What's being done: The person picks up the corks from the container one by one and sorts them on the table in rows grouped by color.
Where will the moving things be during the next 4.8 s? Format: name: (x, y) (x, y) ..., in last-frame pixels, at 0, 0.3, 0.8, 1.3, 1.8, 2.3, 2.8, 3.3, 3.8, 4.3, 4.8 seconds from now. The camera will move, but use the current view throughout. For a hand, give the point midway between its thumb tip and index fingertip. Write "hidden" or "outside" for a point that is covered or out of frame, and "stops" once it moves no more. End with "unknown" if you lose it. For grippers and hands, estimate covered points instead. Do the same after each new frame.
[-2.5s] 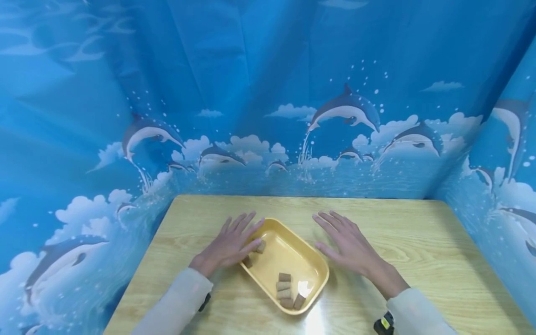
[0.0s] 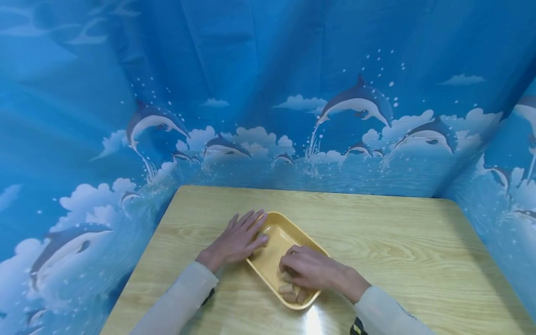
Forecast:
light tan cork: (286, 277) (285, 274) (291, 264) (296, 258) (304, 248) (310, 244) (318, 240) (328, 234) (337, 233) (344, 231) (345, 233)
right hand: (283, 278) (281, 275) (287, 269) (295, 261) (305, 254) (310, 251) (316, 248) (326, 236) (335, 233) (342, 231) (344, 232)

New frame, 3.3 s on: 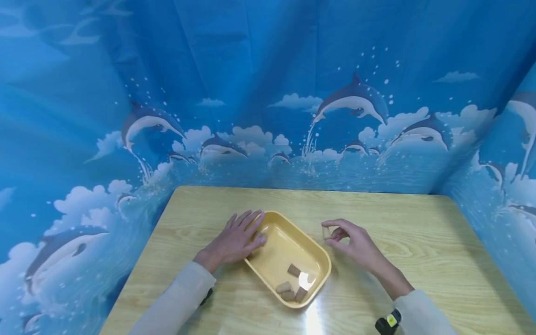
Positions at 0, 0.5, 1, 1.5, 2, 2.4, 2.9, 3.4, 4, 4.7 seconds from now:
light tan cork: (326, 233) (335, 231) (341, 228) stops
right hand: (323, 234) (332, 231) (339, 229) (341, 230) (341, 231) (341, 231) (342, 231) (340, 227) (308, 240) (284, 267)

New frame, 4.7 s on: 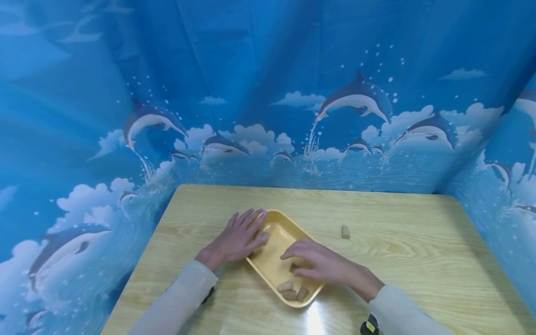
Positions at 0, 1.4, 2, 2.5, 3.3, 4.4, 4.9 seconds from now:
light tan cork: (286, 286) (286, 286) (286, 284) (288, 271) (312, 246) (351, 230) (357, 229)
right hand: (286, 266) (282, 288) (284, 288) (285, 273) (309, 246) (349, 230) (357, 229)

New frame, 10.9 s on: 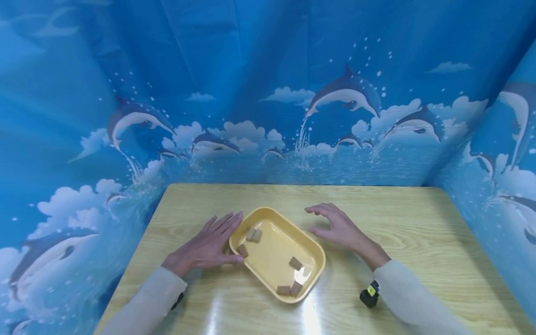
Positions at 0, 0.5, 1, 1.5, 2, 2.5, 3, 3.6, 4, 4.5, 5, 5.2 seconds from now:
light tan cork: (257, 235) (257, 235) (257, 235) (257, 235) (257, 235) (257, 234) (259, 236) (268, 237) (277, 233) (292, 228) (313, 224) (321, 222)
right hand: (307, 220) (283, 223) (267, 229) (256, 232) (256, 234) (257, 237) (259, 237) (267, 238) (275, 235) (292, 229) (313, 225) (321, 223)

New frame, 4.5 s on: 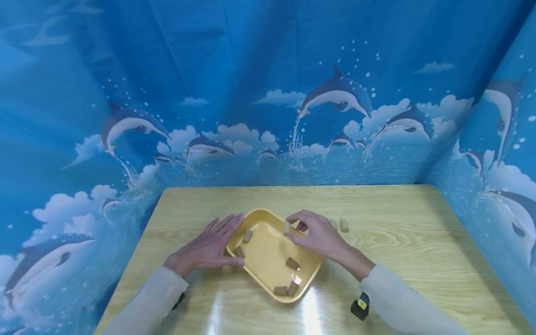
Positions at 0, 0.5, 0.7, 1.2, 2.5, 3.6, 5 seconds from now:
light tan cork: (287, 228) (307, 223) (315, 221) (335, 216) (355, 222) stops
right hand: (287, 229) (308, 224) (316, 223) (334, 217) (355, 221) stops

